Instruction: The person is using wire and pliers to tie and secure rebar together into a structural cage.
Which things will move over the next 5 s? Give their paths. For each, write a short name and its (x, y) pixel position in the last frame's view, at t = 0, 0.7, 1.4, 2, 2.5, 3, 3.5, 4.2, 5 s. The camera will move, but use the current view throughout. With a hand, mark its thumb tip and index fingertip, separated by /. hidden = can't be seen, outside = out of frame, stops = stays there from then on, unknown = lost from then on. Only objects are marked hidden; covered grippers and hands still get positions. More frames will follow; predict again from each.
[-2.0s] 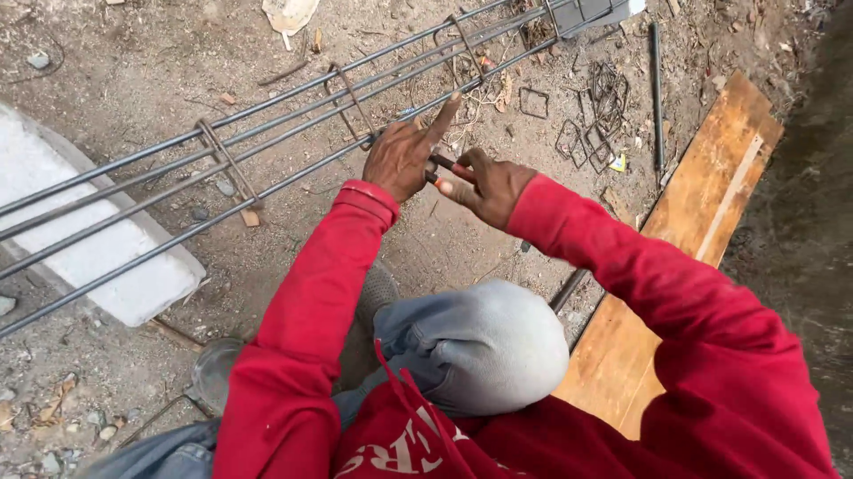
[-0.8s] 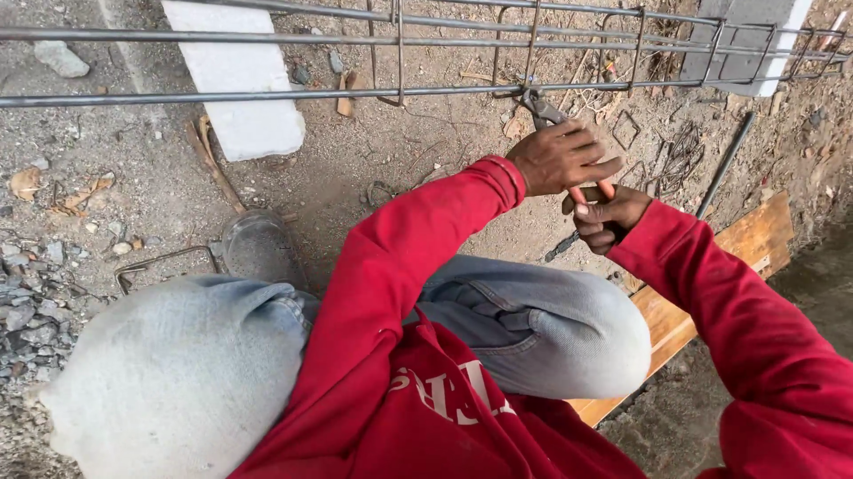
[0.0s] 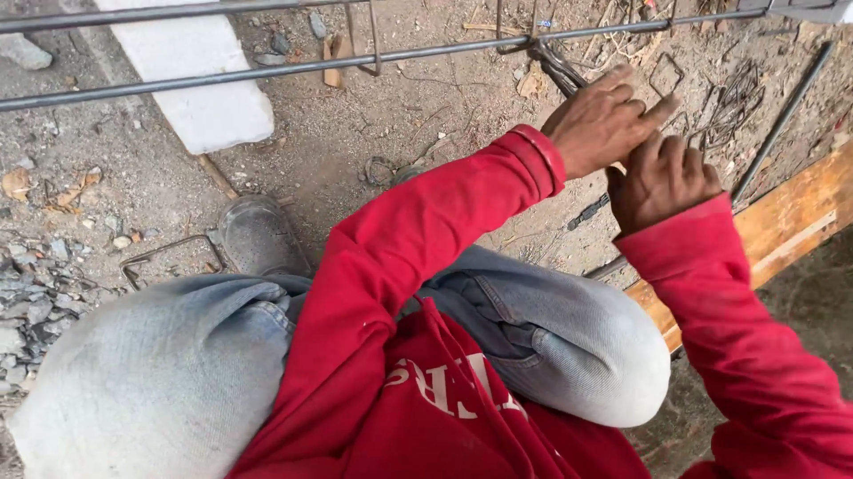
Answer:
orange-handled pliers: (593, 109) (563, 191) (575, 151) stops
rectangular rebar stirrup: (363, 33) (363, 33) (363, 33) (363, 33) outside outside (270, 6) (235, 3) outside
short piece of tie wire: hidden (422, 92) (417, 106) (383, 122) (257, 141) (274, 147) (292, 135) (322, 135) (269, 118)
left hand: (635, 121)/(676, 91) (466, 156)/(494, 148) (403, 113)/(404, 97) (379, 135)/(378, 127) (268, 138)/(266, 137) (276, 143)/(270, 141) (296, 134)/(289, 132) (311, 146)/(307, 138) (277, 120)/(276, 113)
right hand: (607, 167)/(647, 152) (542, 212)/(544, 214) (414, 138)/(423, 100) (404, 122)/(395, 115) (266, 73)/outside (270, 79)/outside (308, 102)/outside (344, 142)/(340, 139) (279, 35)/outside

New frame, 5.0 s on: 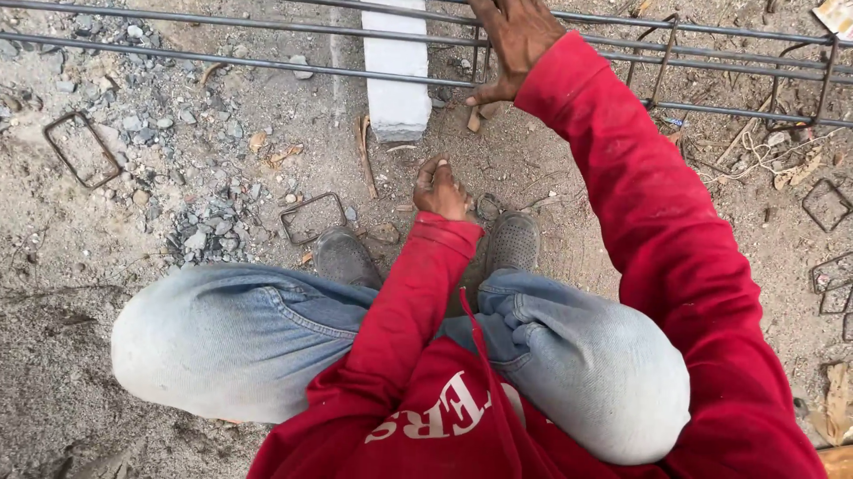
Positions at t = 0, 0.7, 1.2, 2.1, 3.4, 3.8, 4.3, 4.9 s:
rectangular rebar stirrup: (480, 53) (467, 105) (462, 86) (494, 62) (517, 72) (501, 71) (501, 75) (507, 84)
short piece of tie wire: (440, 160) (460, 125) (464, 117) (492, 94) (515, 121) (500, 108) stops
left hand: (445, 162)/(447, 157) (463, 125)/(462, 118) (459, 124)/(454, 116) (486, 115)/(479, 89) (511, 108)/(497, 109) (503, 109)/(490, 110) (499, 115)/(493, 114) (485, 137)/(486, 112)
right hand: (468, 105)/outside (471, 98)/(476, 93) (479, 79)/(486, 81) (509, 79)/(512, 84) (532, 136)/(521, 127) (508, 90)/(511, 109) (512, 114)/(509, 111) (512, 119)/(521, 118)

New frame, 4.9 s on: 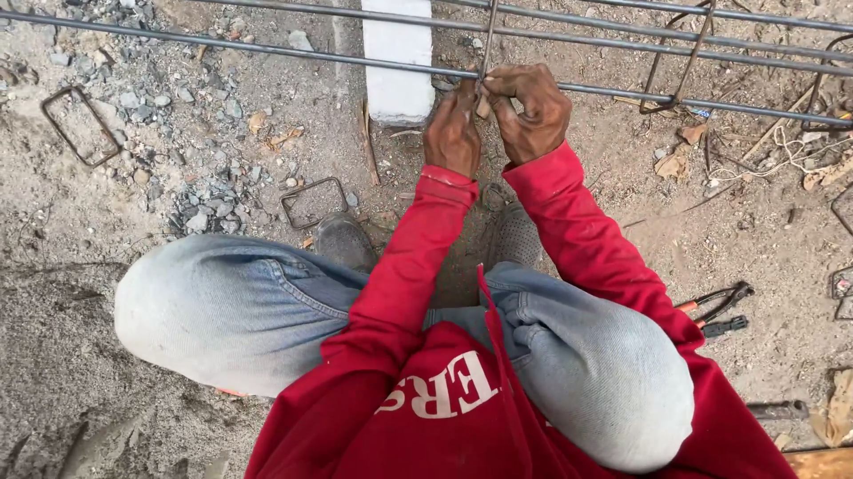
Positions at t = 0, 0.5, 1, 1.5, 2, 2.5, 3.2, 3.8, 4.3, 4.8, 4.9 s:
orange-handled pliers: (713, 305) (713, 305) (713, 305) (713, 305) (696, 264) (627, 290) (476, 163) (452, 138) (455, 169) (491, 148) (502, 140)
rectangular rebar stirrup: (489, 47) (518, 19) outside outside outside (434, 51) (416, 50) (419, 23) (332, 11) stops
short piece of tie wire: (480, 82) (506, 69) hidden hidden hidden (427, 75) (459, 90) (442, 77) (448, 82) (450, 79) (457, 76)
left hand: (464, 107)/(468, 77) (491, 77)/(489, 73) (600, 24)/(585, 5) (527, 55)/(519, 44) (460, 26)/(457, 18) (436, 40)/(424, 37) (450, 53)/(450, 51) (461, 33)/(456, 36) (432, 83)/(436, 45) (532, 139)/(567, 115) (542, 149)/(566, 122)
right hand: (484, 90)/(492, 89) (511, 91)/(513, 84) (513, 89)/(513, 73) (529, 85)/(521, 81) (671, 259)/(686, 291) (612, 290)/(610, 291) (484, 208)/(495, 158) (469, 165)/(479, 119) (476, 158)/(471, 184) (473, 197)/(477, 166) (461, 201)/(502, 142)

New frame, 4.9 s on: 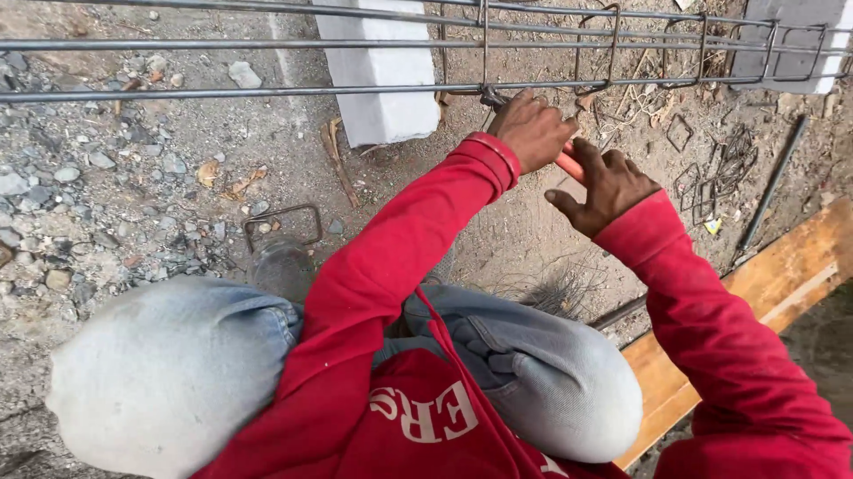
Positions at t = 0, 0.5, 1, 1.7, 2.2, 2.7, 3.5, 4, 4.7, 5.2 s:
orange-handled pliers: (546, 141) (562, 131) (560, 139) (575, 141) (602, 137) (588, 143) (568, 308) (630, 401) (382, 233) (406, 161)
short piece of tie wire: (484, 89) (499, 89) (517, 74) (524, 82) (546, 78) (527, 77) hidden hidden hidden hidden
left hand: (566, 144)/(581, 119) (580, 132)/(574, 128) (583, 142)/(595, 135) (612, 152)/(614, 141) (627, 164)/(666, 127) (613, 168)/(640, 137) (479, 216)/(502, 182) (441, 247)/(455, 194) (415, 206)/(403, 194) (414, 124)/(408, 124)
right hand: (549, 200)/(576, 143) (573, 154)/(600, 147) (554, 203)/(571, 204) (577, 190)/(594, 197) (601, 201)/(633, 200) (596, 202)/(638, 182) (559, 325)/(547, 323) (632, 385)/(633, 383) (435, 308)/(424, 295) (366, 384)/(362, 389)

